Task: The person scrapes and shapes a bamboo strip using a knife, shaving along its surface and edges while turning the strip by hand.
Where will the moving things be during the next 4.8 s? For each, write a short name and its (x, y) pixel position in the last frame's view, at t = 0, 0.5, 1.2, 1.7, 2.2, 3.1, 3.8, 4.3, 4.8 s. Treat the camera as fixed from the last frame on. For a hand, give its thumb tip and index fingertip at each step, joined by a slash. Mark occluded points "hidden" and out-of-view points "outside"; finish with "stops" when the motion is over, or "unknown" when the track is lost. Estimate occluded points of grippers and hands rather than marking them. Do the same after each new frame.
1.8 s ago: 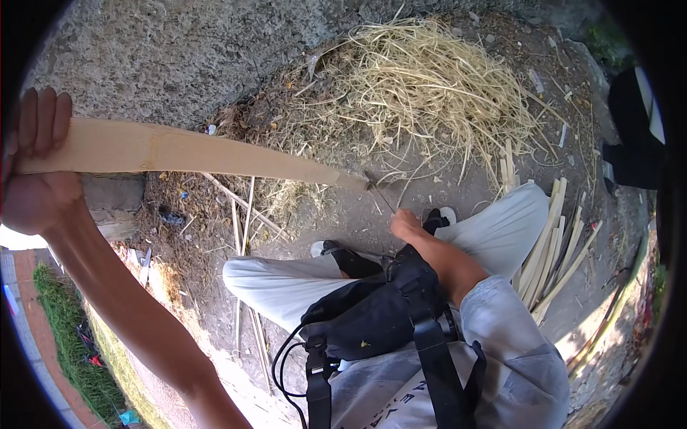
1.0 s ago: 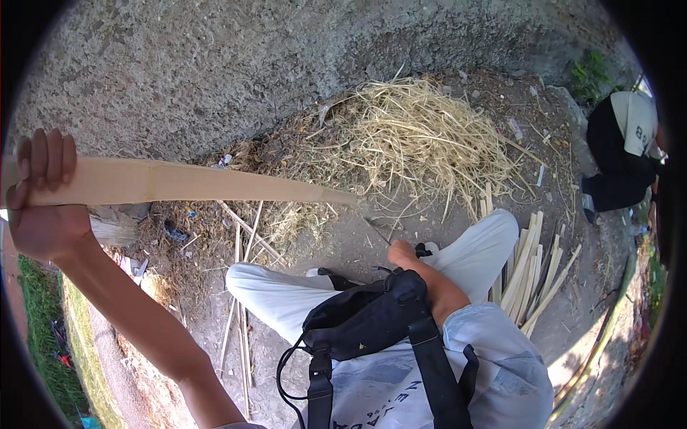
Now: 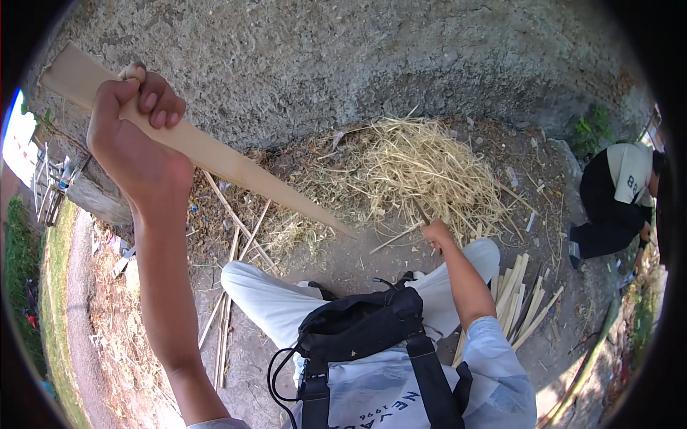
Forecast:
long split bamboo strip: (220, 159) (312, 125) (324, 99) (319, 109) (326, 126) (316, 135) (304, 132) (305, 128) (302, 124)
large knife with wooden handle: (426, 220) (398, 214) (361, 161) (357, 161) (362, 174) (357, 190) (355, 215) (369, 251) (370, 255)
left hand: (133, 77)/(145, 73) (307, 21)/(282, 43) outside/(334, 5) outside/(324, 9) outside/(335, 10) outside/(314, 13) outside/(284, 1) outside/(269, 18) outside/(260, 5)
right hand: (420, 221)/(427, 234) (399, 222)/(406, 233) (367, 155)/(358, 176) (363, 155)/(348, 184) (369, 171)/(361, 197) (359, 188)/(358, 212) (362, 231)/(362, 245) (367, 253)/(369, 269) (370, 262)/(372, 277)

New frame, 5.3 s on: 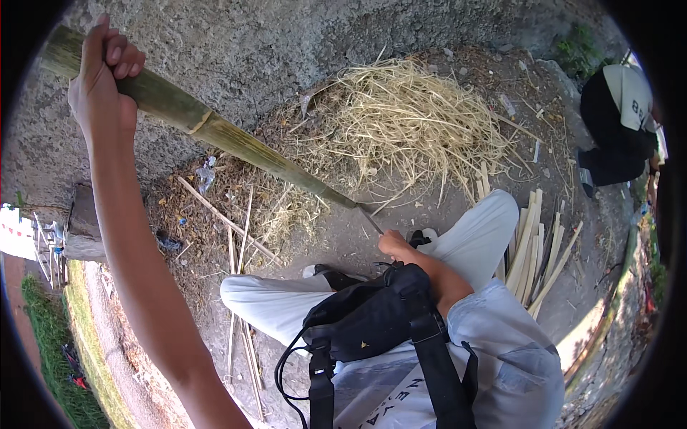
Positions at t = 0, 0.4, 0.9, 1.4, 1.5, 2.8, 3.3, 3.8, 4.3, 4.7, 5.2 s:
long split bamboo strip: (210, 129) (183, 170) (126, 288) (175, 168) (180, 157) (221, 110) (223, 110) (231, 106) (242, 109) (230, 114) (242, 108)
large knife with wooden handle: (374, 224) (377, 225) (377, 220) (389, 224) stops
left hand: (103, 17)/(110, 31) (55, 96)/(75, 110) unknown
right hand: (381, 237)/(385, 242) (386, 238)/(387, 244) (379, 224)/(389, 229) (397, 238)/(403, 227) (398, 236)/(404, 226) (391, 229)/(396, 220) (390, 229)/(396, 218) (391, 230)/(396, 221) (393, 232)/(398, 223) (391, 225)/(399, 219) (393, 231)/(399, 221)

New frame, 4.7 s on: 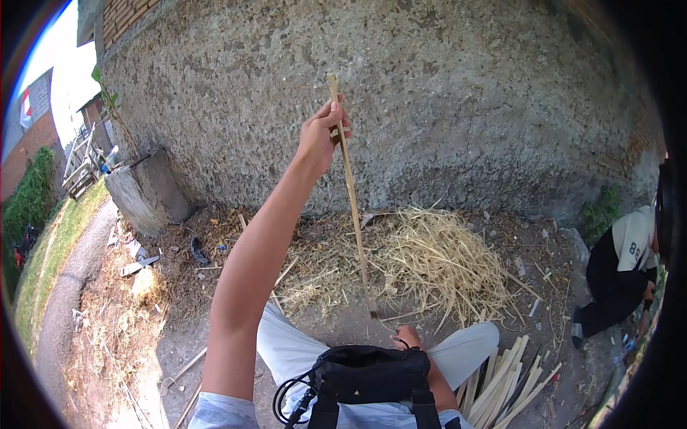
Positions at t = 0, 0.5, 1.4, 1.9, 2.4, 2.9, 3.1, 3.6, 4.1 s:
long split bamboo strip: (351, 191) (358, 192) (360, 193) (365, 195) (363, 193) (353, 193) (349, 188) (343, 185) (368, 188)
large knife with wooden handle: (391, 329) (390, 330) (391, 332) (393, 331) (394, 330) (417, 259) (447, 193) (468, 209) (437, 90)
left hand: (338, 98)/(345, 95) (351, 100)/(355, 100) (361, 99)/(350, 91) (387, 111)/(357, 103) (386, 104)/(361, 102) (338, 89)/(341, 98) (334, 89)/(338, 96) (333, 92)/(328, 88) (365, 93)/(363, 92)
right hand: (391, 332)/(398, 331) (390, 337)/(397, 333) (391, 340)/(397, 338) (393, 336)/(400, 334) (394, 334)/(400, 333) (423, 274)/(419, 275) (455, 219)/(449, 217) (470, 234)/(464, 233) (453, 109)/(455, 107)

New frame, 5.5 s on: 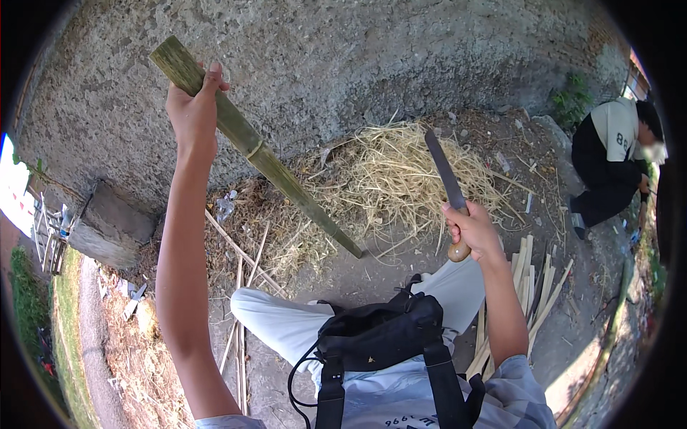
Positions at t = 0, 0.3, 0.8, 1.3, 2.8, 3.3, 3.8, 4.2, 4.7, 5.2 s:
long split bamboo strip: (255, 149) (251, 156) (263, 154) (232, 221) (322, 120) (259, 139) (257, 134) (273, 131) (275, 131) (282, 119)
large knife with wooden handle: (452, 190) (443, 199) (441, 220) (428, 224) (347, 51) (350, 112) (406, 242) (403, 255) (413, 246) (410, 245)
left hand: (223, 57)/(212, 64) (199, 49)/(194, 60) (209, 57)/(209, 62) (33, 249)/(29, 229) (247, 131)/(249, 122) (243, 88)/(257, 91) (237, 90)/(252, 88) (247, 80)/(265, 80) (236, 38)/(245, 42) (249, 18)/(266, 42)
right hand: (444, 203)/(451, 213) (440, 215)/(446, 223) (436, 230)/(441, 241) (416, 231)/(418, 242) (327, 111)/(350, 115) (346, 164)/(360, 165) (407, 250)/(413, 255) (395, 266)/(399, 264) (402, 260)/(407, 258) (401, 258)/(405, 257)

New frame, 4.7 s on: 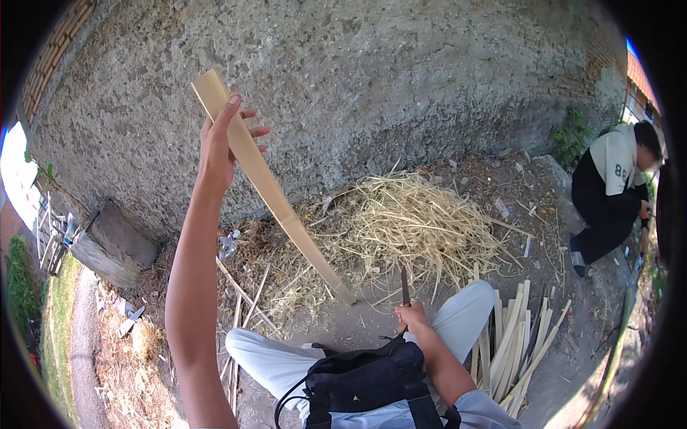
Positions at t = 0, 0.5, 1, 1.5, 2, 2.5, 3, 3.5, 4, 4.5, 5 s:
long split bamboo strip: (269, 191) (274, 184) (276, 184) (274, 192) (276, 197) (275, 201) (274, 211) (280, 201) (272, 204) (270, 207) (263, 205)
large knife with wooden handle: (406, 295) (403, 294) (404, 294) (404, 294) (404, 294) (354, 255) (339, 261) (326, 237) (313, 243) (328, 260) (323, 257)
left hand: (233, 98)/(243, 100) (243, 83)/(261, 106) (254, 84)/(270, 109) (249, 84)/(257, 109) (256, 83)/(262, 108) (261, 85)/(266, 115) (249, 91)/(255, 114) (258, 79)/(266, 101) (232, 86)/(239, 103) (229, 91)/(239, 110) (225, 100)/(235, 117)
right hand: (395, 308)/(400, 307) (394, 306)/(398, 306) (394, 307)/(399, 305) (393, 305)/(399, 304) (392, 303)/(399, 305) (368, 263)/(361, 274) (342, 263)/(340, 280) (333, 255)/(329, 273) (320, 266)/(321, 281) (331, 267)/(334, 281) (329, 263)/(332, 280)

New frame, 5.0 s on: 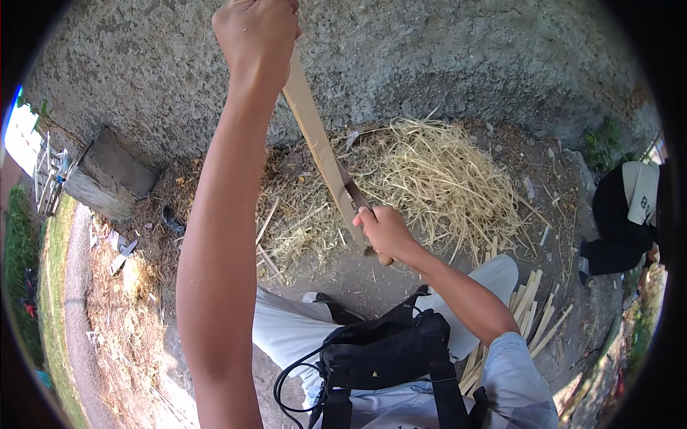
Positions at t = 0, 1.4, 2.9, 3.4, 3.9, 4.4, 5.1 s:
long split bamboo strip: (310, 123) (293, 108) (299, 135) (293, 142) (299, 115) (332, 108) (322, 131)
large knife with wooden handle: (357, 199) (355, 221) (366, 253) (374, 267) (384, 253) (374, 194) (358, 174)
left hand: outside outside outside outside outside/(244, 1) outside/(300, 1) outside/(277, 12)
right hand: (364, 209)/(362, 228) (365, 231)/(370, 244) (365, 263)/(369, 273) (369, 277)/(374, 285) (388, 266)/(396, 266) (387, 211)/(387, 228) (365, 194)/(369, 223)

